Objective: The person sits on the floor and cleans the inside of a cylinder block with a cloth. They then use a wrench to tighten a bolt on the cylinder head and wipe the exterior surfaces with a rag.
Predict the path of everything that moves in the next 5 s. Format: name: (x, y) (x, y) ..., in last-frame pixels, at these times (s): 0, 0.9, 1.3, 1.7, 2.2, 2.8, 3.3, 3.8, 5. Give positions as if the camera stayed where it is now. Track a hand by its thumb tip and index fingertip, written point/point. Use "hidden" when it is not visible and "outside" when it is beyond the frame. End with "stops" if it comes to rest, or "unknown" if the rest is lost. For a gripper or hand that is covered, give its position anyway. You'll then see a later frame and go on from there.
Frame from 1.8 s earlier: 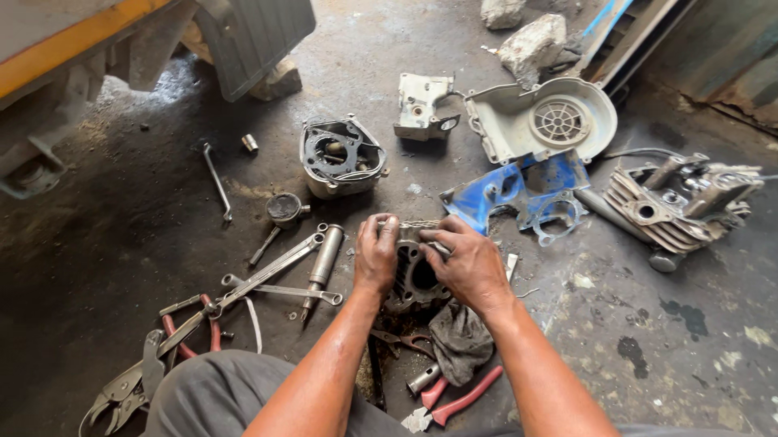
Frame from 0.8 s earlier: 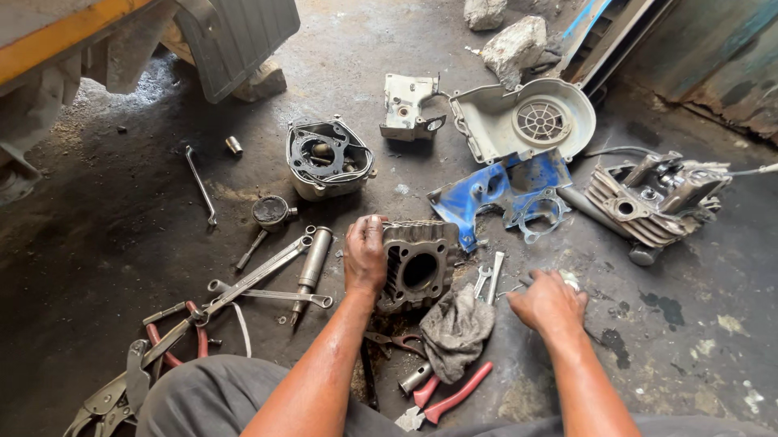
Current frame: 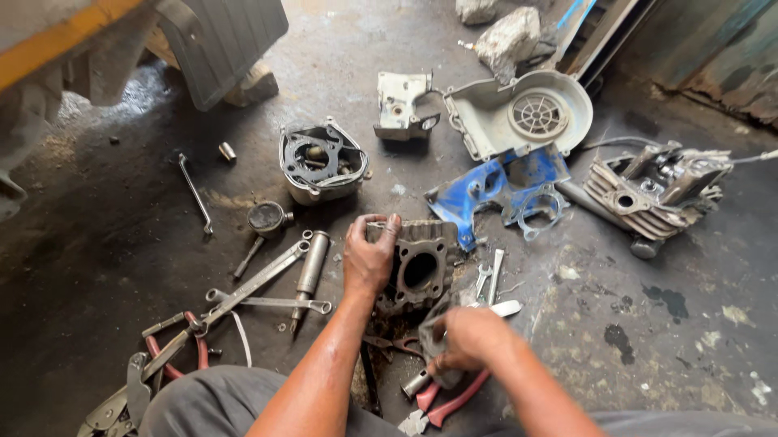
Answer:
finned metal cylinder block: (417, 265) (421, 263) (419, 266) (426, 264) (423, 264) (405, 276) (410, 274) stops
grey rag: (442, 340) (523, 244) (450, 228) (478, 183) (499, 201) (408, 188) (428, 198) (419, 231) (432, 205)
flat steel scraper blade: (498, 311) (548, 324) stops
left hand: (399, 218)/(383, 221) (409, 226)/(387, 218) (408, 228)/(387, 221) (412, 224)/(391, 217) (411, 223)/(389, 217) (392, 216)/(387, 215) (384, 208)/(388, 206) (375, 212)/(379, 203) (382, 205)/(391, 202)
right hand: (442, 368)/(443, 339) (524, 223)/(533, 211) (449, 263)/(454, 241) (458, 235)/(466, 218) (456, 237)/(470, 225) (398, 242)/(401, 227) (416, 239)/(421, 224) (406, 178)/(407, 184) (424, 220)/(427, 200)

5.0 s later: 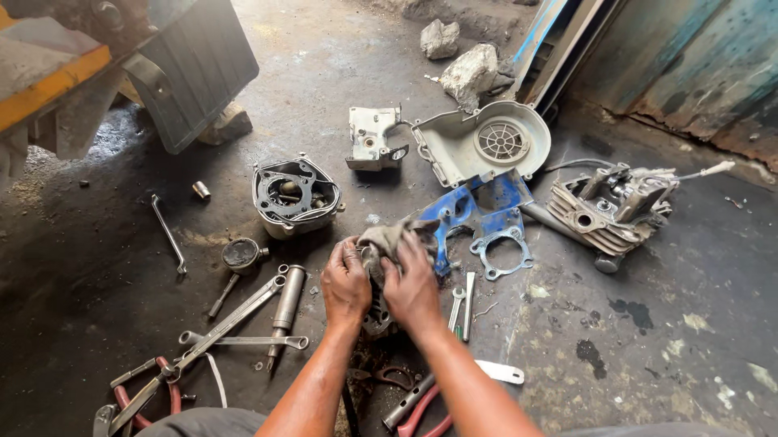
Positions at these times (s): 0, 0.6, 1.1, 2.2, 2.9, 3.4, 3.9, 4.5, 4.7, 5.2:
finned metal cylinder block: (379, 303) (402, 303) (397, 280) (395, 282) (389, 283) (381, 285) stops
grey rag: (393, 243) (392, 256) (260, 243) (346, 244) (343, 246) (338, 249) stops
small green-handled screwdriver: (458, 330) (458, 330) (466, 331) (433, 258) (422, 258) (409, 273) (396, 255) (401, 268) (388, 265) hidden
left hand: (349, 243)/(358, 239) (374, 246)/(359, 229) (307, 219)/(313, 224) (359, 294)/(353, 233) (354, 295)/(350, 235) (354, 295)/(348, 233) (353, 299)/(344, 240) stops
right hand: (390, 255)/(393, 235) (425, 270)/(421, 276) (458, 342)/(470, 319) (431, 263)/(427, 257) (425, 266)/(418, 251) (408, 272)/(401, 263) (404, 254)/(398, 242) (399, 268)/(392, 263) (399, 267)/(383, 259) (402, 262)/(393, 257)

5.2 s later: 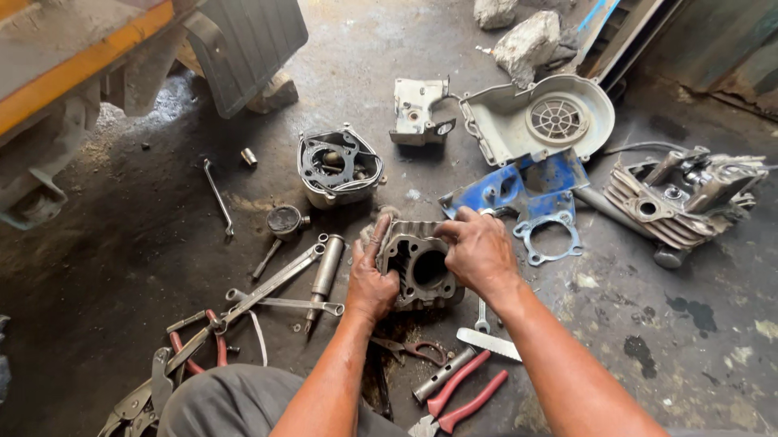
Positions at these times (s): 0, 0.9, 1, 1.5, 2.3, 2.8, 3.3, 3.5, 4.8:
finned metal cylinder block: (419, 265) (412, 267) (414, 267) (418, 267) (418, 270) (424, 269) (475, 265) (519, 328) (509, 362)
grey rag: (374, 226) (377, 231) (374, 230) (377, 231) (378, 229) (379, 230) (435, 264) (474, 304) (526, 339)
small green-handled screwdriver: hidden hidden hidden (435, 244) hidden hidden (499, 325) hidden hidden
left hand: (387, 274)/(386, 213) (389, 276)/(388, 217) (388, 276)/(386, 216) (391, 276)/(389, 218) (394, 275)/(391, 214) (394, 275)/(389, 219) (486, 310)/(509, 271) (525, 359)/(543, 332) (489, 357)/(507, 328)
right hand: (445, 241)/(436, 235) (442, 243)/(429, 239) (444, 243)/(432, 237) (432, 244)/(424, 235) (421, 229)/(411, 230) (419, 238)/(404, 236) (540, 231)/(532, 242) (527, 273)/(518, 287) (509, 293)/(506, 284)

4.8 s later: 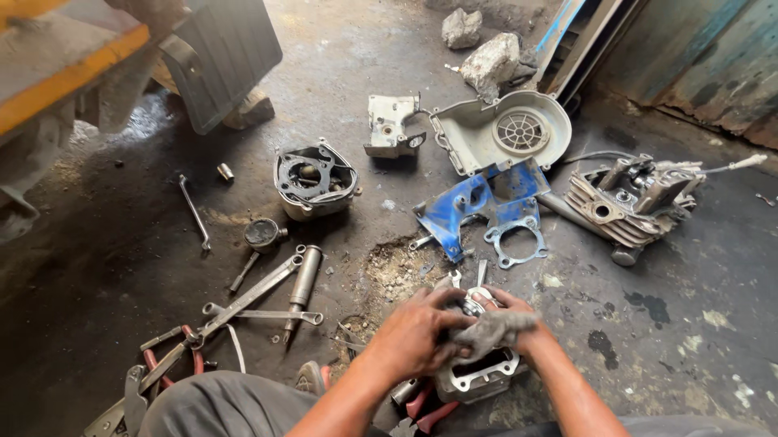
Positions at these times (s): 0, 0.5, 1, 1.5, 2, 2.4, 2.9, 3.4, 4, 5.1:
finned metal cylinder block: (479, 358) (470, 338) (432, 310) (432, 310) (442, 311) (446, 308) (449, 304) (441, 295) (347, 280) (337, 261)
grey rag: (490, 331) (457, 324) (434, 255) (550, 229) (417, 271) (432, 283) (486, 289) (522, 365) stops
silver piston: (479, 300) (455, 278) (446, 281) (437, 284) (441, 282) (444, 281) (447, 279) (405, 261) hidden hidden
offset ring wrench: (265, 313) (265, 313) (265, 313) (265, 313) (265, 313) (265, 313) (265, 313) (265, 313) (265, 313) (420, 302)
left hand: (458, 352)/(474, 323) (443, 329)/(437, 281) (406, 262)/(411, 216) (413, 263)/(396, 226) (485, 334)/(411, 281) (488, 343)/(421, 273) (473, 319)/(420, 263) (436, 274)/(416, 255) (322, 266)/(341, 247) (338, 249)/(349, 232)
right hand: (480, 294)/(477, 287) (459, 278)/(469, 263) (432, 277)/(430, 241) (584, 199)/(564, 209) (415, 296)/(438, 265) (428, 282)/(439, 267) (508, 289)/(516, 285) (472, 422)/(444, 410) (351, 343)/(353, 333) (456, 328)/(444, 317)

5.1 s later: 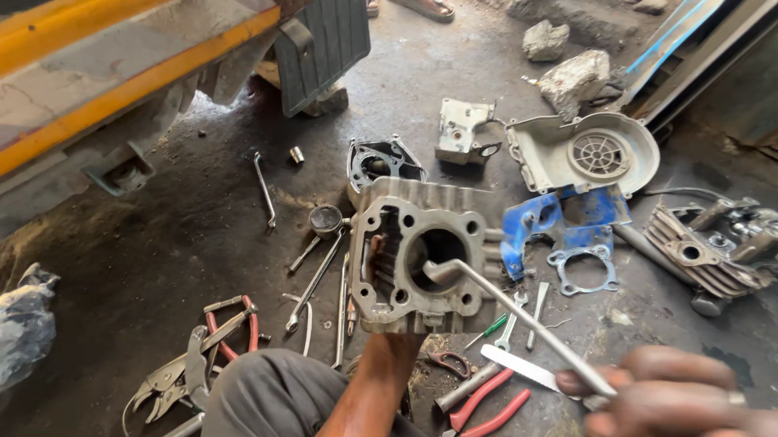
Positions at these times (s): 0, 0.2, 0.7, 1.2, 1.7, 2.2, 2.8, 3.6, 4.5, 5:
finned metal cylinder block: (425, 257) (419, 268) (436, 291) (443, 283) (444, 281) (455, 293) (448, 301) (478, 320) (519, 309) (519, 309)
grey rag: (632, 419) (632, 419) (632, 419) (632, 419) (632, 419) (632, 419) (632, 419) (632, 419) (586, 328) (561, 329)
silver piston: hidden hidden hidden hidden hidden hidden (389, 243) (428, 268) (484, 274) (508, 315)
offset ring wrench: (525, 318) (467, 316) (449, 353) (458, 341) (456, 334) (477, 346) (618, 302) (546, 396) stops
left hand: (412, 243)/(419, 227) (412, 246)/(418, 232) (416, 255)/(417, 241) (415, 258)/(415, 243) (414, 262)/(412, 247) (417, 260)/(411, 246) (416, 252)/(403, 239) (448, 259)/(414, 253) (460, 244)/(476, 246) (532, 302)/(520, 295)
right hand: (548, 350)/(531, 336) (552, 373)/(545, 348) (471, 399)/(487, 391) (465, 380)/(473, 396) (457, 382)/(474, 385) (483, 399)/(499, 375) (574, 341)/(577, 303) (502, 300)/(520, 310) (608, 290)/(576, 303) (535, 320)/(539, 286)

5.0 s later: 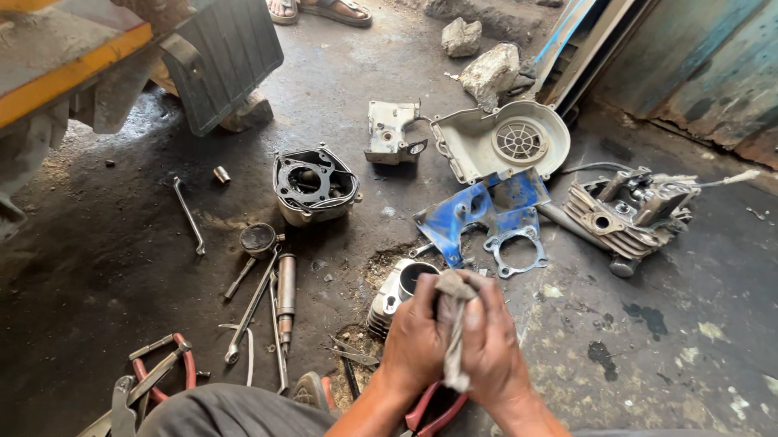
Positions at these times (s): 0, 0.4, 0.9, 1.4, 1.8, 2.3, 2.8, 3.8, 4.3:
finned metal cylinder block: (399, 301) (399, 301) (399, 301) (399, 301) (399, 301) (399, 301) (412, 313) (395, 307) (402, 305)
grey rag: (453, 322) (480, 348) (429, 361) (448, 319) (379, 259) (469, 311) (484, 280) (421, 299) (419, 305)
silver piston: (440, 310) (449, 305) (407, 276) (505, 269) (571, 366) (576, 374) hidden hidden hidden
left hand: (460, 293)/(452, 287) (448, 293)/(443, 273) (367, 254)/(393, 253) (469, 335)/(458, 270) (364, 247)/(358, 214) (417, 260)/(410, 249) (423, 319)/(390, 267) (431, 329)/(391, 270) (424, 336)/(392, 271)
right hand: (463, 310)/(464, 277) (496, 288)/(472, 289) (450, 334)/(452, 302) (500, 269)/(502, 260) (548, 380)/(572, 343) (533, 293)/(514, 298) (457, 285)/(463, 285) (418, 248)/(433, 248) (422, 290)/(413, 247)

